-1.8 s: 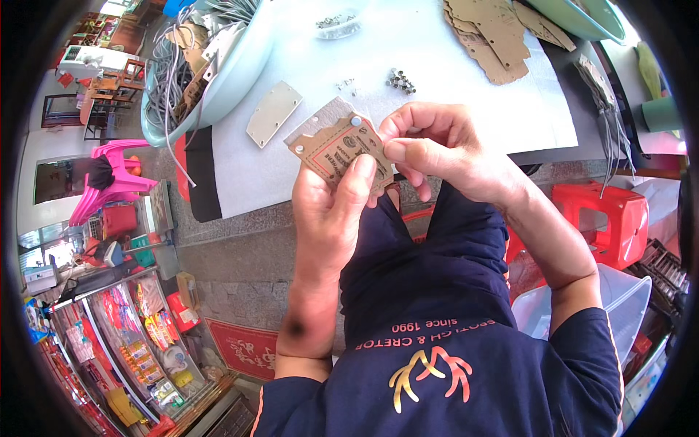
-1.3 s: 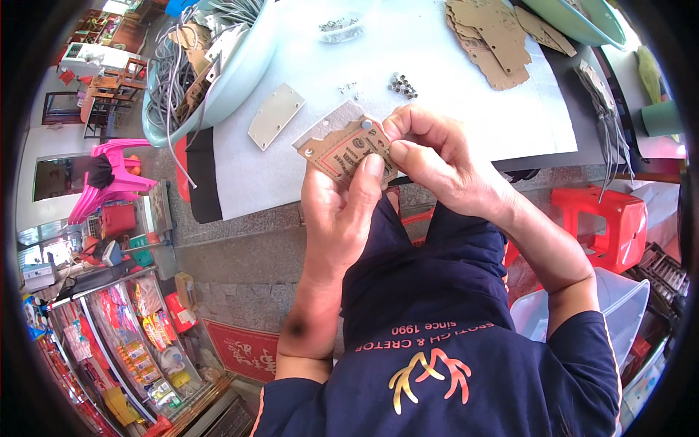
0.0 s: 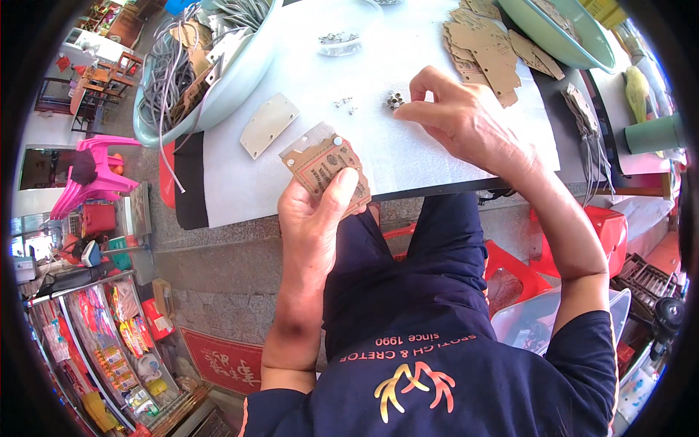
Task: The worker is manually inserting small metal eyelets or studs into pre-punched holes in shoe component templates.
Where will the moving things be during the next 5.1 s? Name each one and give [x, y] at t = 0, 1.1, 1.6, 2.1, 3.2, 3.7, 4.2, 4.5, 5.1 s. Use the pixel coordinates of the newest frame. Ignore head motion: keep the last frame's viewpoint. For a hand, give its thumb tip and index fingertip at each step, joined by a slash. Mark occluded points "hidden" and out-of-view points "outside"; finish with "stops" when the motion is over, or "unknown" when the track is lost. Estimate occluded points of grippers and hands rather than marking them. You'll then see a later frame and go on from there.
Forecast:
brown printed cardboard template with backing plate: [325, 167] [325, 167] [328, 163] [328, 163] [344, 164] stops
small metal stud cap: hidden [410, 116] [404, 146] [383, 163] stops
left hand: [346, 174]/[346, 152] [346, 174]/[347, 149] [346, 168]/[346, 142] [349, 172]/[347, 142] [365, 172]/[360, 145] [368, 173]/[362, 148] stops
right hand: [423, 121]/[407, 114] [424, 119]/[423, 111] [415, 148]/[421, 141] [392, 170]/[396, 162] stops

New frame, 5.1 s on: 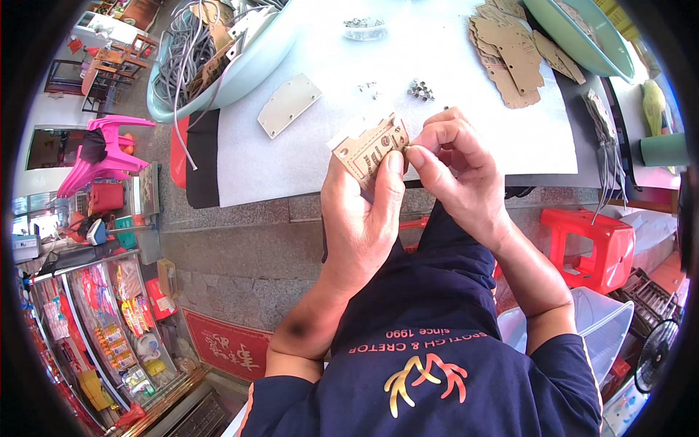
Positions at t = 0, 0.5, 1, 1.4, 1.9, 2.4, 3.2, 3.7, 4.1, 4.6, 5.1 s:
brown printed cardboard template with backing plate: [370, 150] [368, 148] [372, 150] [367, 144] [351, 135] [346, 131] [314, 136] stops
small metal stud cap: [404, 149] [402, 150] [397, 142] [392, 135] [385, 126] [374, 126] [339, 124] stops
small metal rivet: hidden hidden hidden hidden hidden hidden hidden hidden [381, 83] [388, 94] [398, 119]
left hand: [393, 161]/[388, 134] [390, 161]/[387, 136] [394, 165]/[390, 137] [389, 155]/[387, 128] [354, 143]/[366, 119] [365, 160]/[362, 142] [338, 159]/[330, 128] stops
right hand: [413, 155]/[417, 153] [410, 157]/[407, 141] [409, 160]/[414, 156] [406, 149]/[396, 151] [404, 149]/[402, 171] [409, 149]/[402, 155] [387, 86]/[386, 80] [389, 85]/[397, 80] [395, 78]/[396, 73] [397, 93]/[403, 88] [410, 118]/[413, 112]

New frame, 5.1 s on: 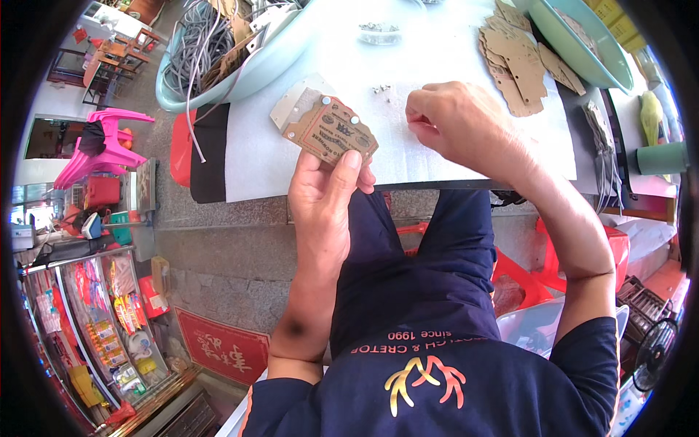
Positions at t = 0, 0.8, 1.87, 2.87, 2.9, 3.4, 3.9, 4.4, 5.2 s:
brown printed cardboard template with backing plate: [330, 130] [333, 121] [347, 113] [351, 127] [351, 125] [354, 120] [356, 114] [363, 116] [370, 118]
small metal stud cap: [355, 119] [360, 110] [376, 106] [372, 116] [372, 115] [379, 112] [386, 105] [393, 105] hidden
small metal rivet: [410, 122] [391, 134] [399, 140] hidden hidden hidden hidden hidden hidden
small metal stud cap: [459, 113] [459, 113] [459, 113] [457, 112] [457, 112] [456, 112] [406, 146] [405, 143] [409, 137]
left hand: [353, 154]/[346, 126] [357, 148]/[352, 123] [374, 145]/[371, 116] [379, 150]/[384, 140] [381, 149]/[384, 138] [383, 145]/[387, 139] [391, 139]/[393, 129] [396, 141]/[396, 131] [399, 140]/[396, 124]
right hand: [421, 122]/[424, 117] [395, 131]/[398, 132] [408, 139]/[396, 151] [436, 129]/[432, 123] [447, 122]/[444, 112] [467, 115]/[466, 111] [412, 153]/[416, 147] [412, 151]/[416, 144] [414, 144]/[418, 141]

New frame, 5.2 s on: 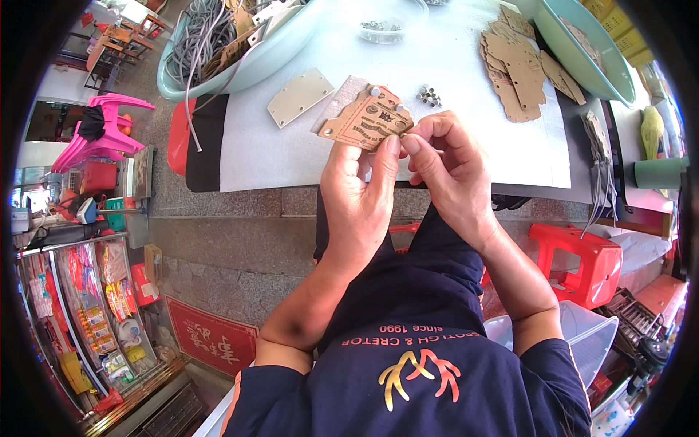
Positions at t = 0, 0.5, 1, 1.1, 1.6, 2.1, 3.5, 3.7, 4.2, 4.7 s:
small metal stud cap: hidden hidden [399, 112] [400, 114] [414, 117] [391, 104] hidden hidden hidden hidden
left hand: [392, 139]/[390, 123] [389, 142]/[390, 125] [393, 149]/[388, 124] [393, 148]/[388, 123] [403, 153]/[404, 133] [383, 143]/[393, 128] [420, 266]/[444, 250] [402, 263]/[412, 255] [399, 272]/[414, 249] [400, 269]/[421, 252]
right hand: [407, 143]/[411, 141] [406, 144]/[410, 139] [410, 146]/[408, 134] [409, 144]/[409, 135] [416, 148]/[417, 145] [429, 128]/[408, 147] [560, 115]/[551, 102] [565, 105]/[554, 93] [568, 120]/[557, 105] [564, 127]/[554, 114]

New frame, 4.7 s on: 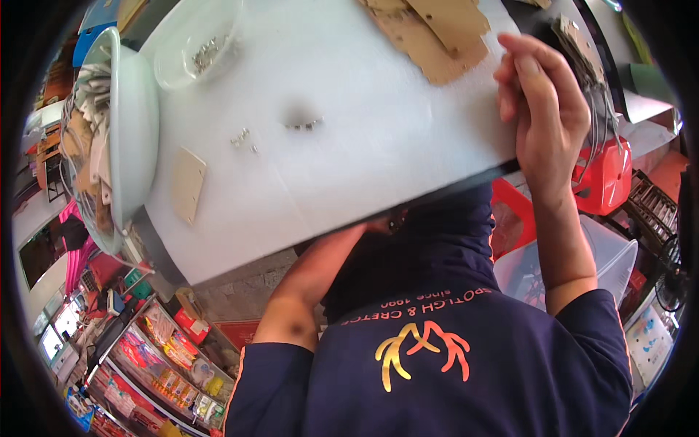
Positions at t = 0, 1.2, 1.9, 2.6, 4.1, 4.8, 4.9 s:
clear plastic bowl of small rivets: [200, 46] [200, 46] [200, 46] [192, 45] [168, 108] [184, 103] [184, 93]
left hand: [391, 233]/[408, 206] [347, 222]/[328, 196] [255, 263]/[243, 260] [234, 206]/[239, 190] [240, 201]/[244, 186] stops
right hand: [526, 60]/[502, 41] [501, 41]/[479, 25] outside [231, 5]/outside [218, 61]/[213, 48] [225, 49]/[220, 31] [228, 46]/[224, 28]

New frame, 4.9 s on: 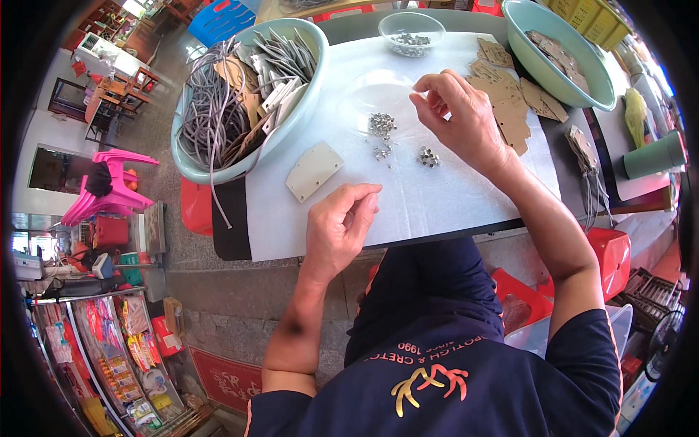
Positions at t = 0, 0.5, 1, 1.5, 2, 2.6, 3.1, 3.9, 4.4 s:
clear plastic bowl of small rivets: [386, 107] [388, 99] [389, 96] [387, 78] [376, 80] stops
clear plastic bowl of metal stud caps: [412, 35] [412, 35] [412, 35] [412, 35] [408, 34] [441, 64] stops
handful of metal stud caps: hidden hidden hidden hidden hidden hidden [434, 61] [445, 78] [442, 150]
right hand: [416, 99]/[423, 89] [418, 94]/[425, 85] [422, 92]/[429, 83] [419, 70]/[425, 72] [427, 50]/[425, 41] [449, 82]/[450, 76] [439, 70]/[427, 57] [445, 85]/[445, 85] [450, 153]/[442, 145]

